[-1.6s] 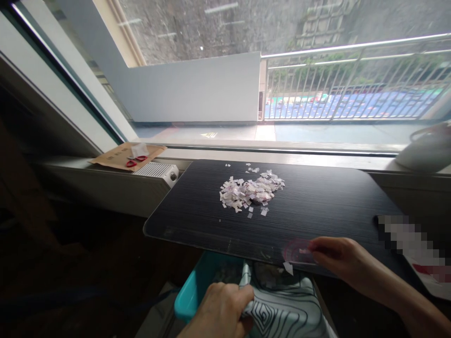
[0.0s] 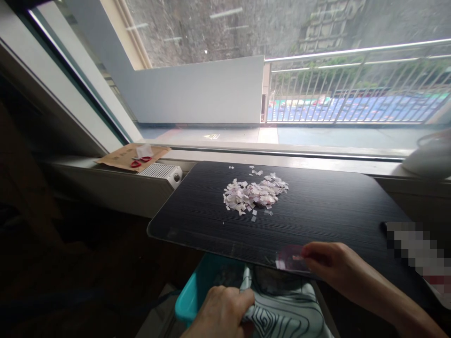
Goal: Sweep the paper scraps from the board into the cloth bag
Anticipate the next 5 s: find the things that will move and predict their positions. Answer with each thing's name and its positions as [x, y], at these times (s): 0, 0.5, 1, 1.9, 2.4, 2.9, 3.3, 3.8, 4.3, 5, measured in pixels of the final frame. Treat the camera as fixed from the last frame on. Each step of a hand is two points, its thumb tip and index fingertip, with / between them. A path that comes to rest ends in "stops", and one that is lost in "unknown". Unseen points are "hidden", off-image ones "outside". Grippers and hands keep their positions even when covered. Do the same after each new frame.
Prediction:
pink transparent protractor: [292, 258] [264, 212] [260, 235] [305, 263] [276, 216] [265, 233] [264, 225] [250, 252] [277, 237] [282, 208]
patterned cloth bag: [283, 306] [287, 304] [290, 306] [291, 309] [300, 308] [300, 309] [300, 308] [288, 313] [280, 321] hidden
teal plastic bin: [206, 288] [210, 288] [214, 288] [215, 287] [222, 288] [223, 287] [224, 287] [221, 286] [211, 293] hidden
left hand: [245, 329]/[248, 320] [254, 330]/[251, 318] [256, 333]/[254, 314] [256, 333]/[256, 320] [270, 337]/[263, 319] [270, 336]/[264, 317] [269, 337]/[264, 317] outside/[262, 321] outside/[248, 326] unknown
right hand: [306, 258]/[304, 268] [275, 215]/[271, 216] [273, 236]/[267, 241] [318, 266]/[312, 267] [286, 219]/[281, 220] [279, 230]/[274, 233] [277, 233]/[269, 232] [264, 256]/[256, 262] [290, 245]/[285, 243] [292, 214]/[287, 212]

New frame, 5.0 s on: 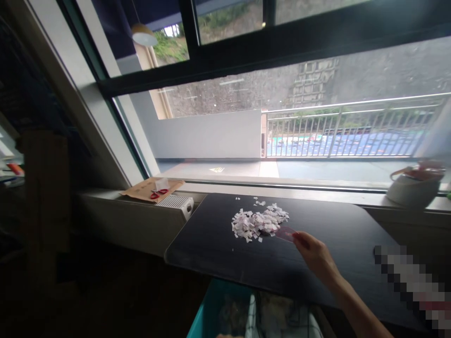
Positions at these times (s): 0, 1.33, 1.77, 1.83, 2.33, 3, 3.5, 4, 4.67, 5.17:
pink transparent protractor: [285, 234] [302, 253] [319, 259] [320, 260] [320, 284] [306, 257] [300, 271] [302, 275] [293, 244] [294, 249]
teal plastic bin: hidden hidden hidden hidden [239, 314] [253, 323] [256, 327] [262, 331] [250, 333] [248, 332]
right hand: [294, 238]/[290, 238] [312, 256]/[307, 258] [332, 267]/[325, 265] [333, 269]/[326, 268] [333, 288]/[328, 292] [318, 264]/[313, 264] [312, 273]/[309, 275] [314, 283]/[310, 284] [302, 250]/[297, 251] [304, 252]/[300, 252]

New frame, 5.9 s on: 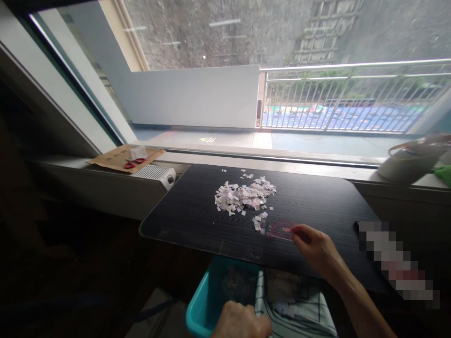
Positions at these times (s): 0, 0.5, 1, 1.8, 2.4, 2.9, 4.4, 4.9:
pink transparent protractor: [281, 231] [277, 238] [285, 224] [271, 252] [267, 246] [262, 227] [257, 239] [272, 238]
patterned cloth bag: [294, 307] [299, 309] [300, 310] [302, 315] [301, 317] [289, 312] [284, 310] [273, 308]
teal plastic bin: [223, 294] [228, 293] [228, 293] [228, 293] [227, 293] [218, 291] [213, 291] [201, 288]
left hand: outside/[257, 334] outside/[263, 335] outside/[265, 335] outside/[265, 334] outside/[265, 332] outside/[255, 335] outside/[252, 332] [241, 333]/[241, 324]
right hand: [293, 234]/[289, 234] [287, 240]/[284, 242] [293, 232]/[291, 229] [282, 254]/[280, 257] [277, 253]/[274, 255] [273, 229]/[269, 231] [267, 240]/[264, 245] [284, 244]/[281, 247]

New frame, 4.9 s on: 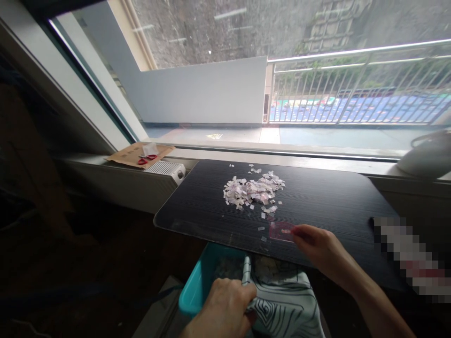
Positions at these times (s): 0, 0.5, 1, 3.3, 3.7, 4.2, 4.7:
pink transparent protractor: [281, 231] [270, 233] [269, 226] [268, 234] [266, 236] [280, 223] [282, 215]
patterned cloth bag: [282, 299] [293, 302] [301, 305] hidden [287, 297] [289, 301] [289, 296]
teal plastic bin: [211, 276] [221, 279] [227, 280] hidden [222, 270] [219, 270] [221, 265]
left hand: [250, 319]/[251, 311] [265, 332]/[260, 319] [271, 336]/[267, 318] unknown
right hand: [294, 238]/[290, 241] [281, 234]/[278, 237] [279, 234]/[276, 236] [281, 234]/[277, 238] [276, 244]/[272, 249] [289, 230]/[284, 230] [294, 224]/[288, 226]

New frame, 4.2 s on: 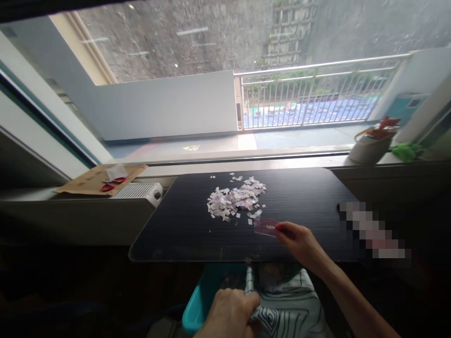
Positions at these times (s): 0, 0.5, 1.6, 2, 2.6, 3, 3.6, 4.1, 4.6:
pink transparent protractor: [266, 226] [266, 219] [267, 233] [250, 249] [267, 236] [268, 237] [261, 235] [256, 250] [273, 234]
left hand: [253, 327]/[253, 324] [254, 323]/[254, 319] [257, 329]/[255, 319] [259, 332]/[257, 317] [262, 327]/[259, 319] [263, 330]/[258, 321] [263, 330]/[259, 319] [261, 330]/[257, 319] [262, 325]/[256, 322]
right hand: [275, 232]/[271, 233] [278, 224]/[273, 227] [276, 235]/[276, 241] [265, 247]/[263, 255] [276, 238]/[274, 242] [278, 238]/[278, 244] [268, 240]/[267, 246] [268, 245]/[267, 251] [282, 236]/[280, 238]

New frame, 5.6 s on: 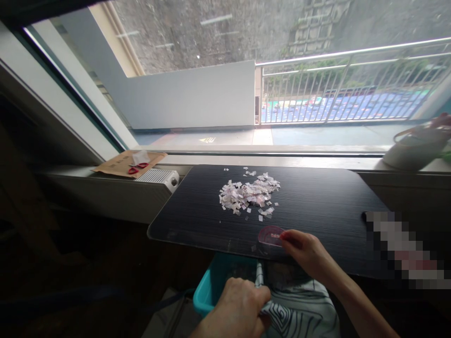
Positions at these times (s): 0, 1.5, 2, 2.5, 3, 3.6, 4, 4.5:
pink transparent protractor: [271, 236] [272, 242] [279, 241] [274, 217] [269, 218] [263, 223] [267, 221] [282, 225]
left hand: [266, 323]/[261, 316] [266, 334]/[262, 320] [269, 329]/[265, 317] [267, 333]/[262, 319] [265, 329]/[262, 316] [264, 332]/[262, 316] [263, 330]/[259, 315] [261, 328]/[259, 318]
right hand: [278, 245]/[275, 247] [286, 243]/[283, 245] [286, 249]/[284, 253] [282, 224]/[279, 226] [280, 222]/[277, 225] [274, 226]/[272, 230] [278, 224]/[276, 229] [293, 230]/[290, 235]

